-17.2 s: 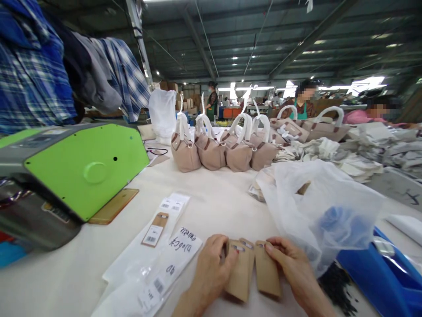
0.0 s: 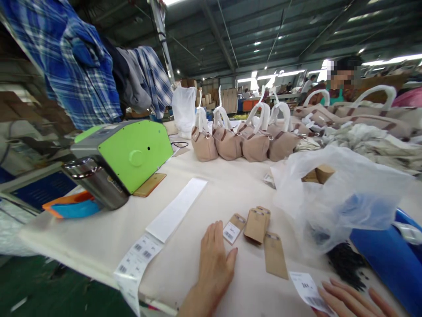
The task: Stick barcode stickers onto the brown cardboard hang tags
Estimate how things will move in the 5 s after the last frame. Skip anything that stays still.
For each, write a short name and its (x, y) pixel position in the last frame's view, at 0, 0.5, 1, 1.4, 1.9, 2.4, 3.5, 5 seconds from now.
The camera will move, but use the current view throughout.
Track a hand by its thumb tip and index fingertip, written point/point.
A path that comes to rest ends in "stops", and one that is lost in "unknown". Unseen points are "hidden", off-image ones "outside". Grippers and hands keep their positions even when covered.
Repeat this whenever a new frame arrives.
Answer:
brown hang tag with barcode label: (233, 229) (234, 244) stops
white barcode sticker: hidden hidden hidden (292, 271) (280, 262) stops
left hand: (229, 250)/(223, 226) (235, 258)/(225, 236) outside/(284, 273) (267, 282)/(272, 275) (264, 279)/(269, 262) (261, 276)/(268, 261) (274, 279)/(275, 274) (275, 278)/(274, 271)

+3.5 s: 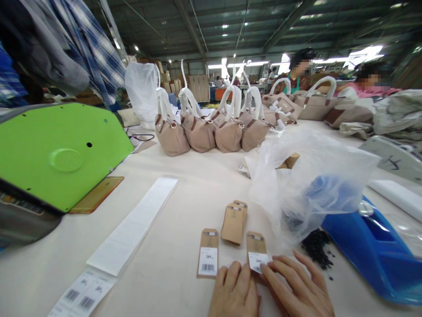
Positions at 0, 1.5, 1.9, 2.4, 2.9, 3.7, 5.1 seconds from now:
left hand: (255, 286)/(255, 275) (255, 287)/(254, 273) (256, 289)/(255, 274) (256, 288)/(255, 275) (257, 288)/(255, 274) (256, 287)/(254, 275) (252, 289)/(254, 295)
right hand: (276, 285)/(261, 270) (278, 284)/(261, 268) (280, 285)/(262, 270) (277, 279)/(260, 266) (274, 280)/(259, 270) (269, 278)/(257, 274) (272, 300)/(254, 276)

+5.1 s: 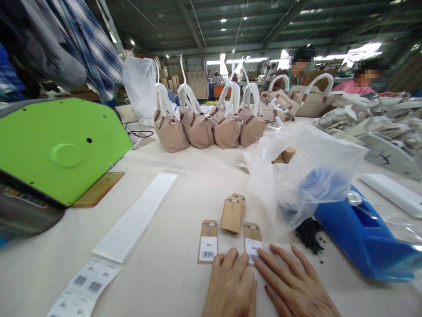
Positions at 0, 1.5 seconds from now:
brown hang tag with barcode label: (208, 241) (221, 256)
left hand: (249, 272)/(251, 278) (235, 275)/(224, 245)
right hand: (267, 281)/(251, 261) (250, 273)/(247, 244)

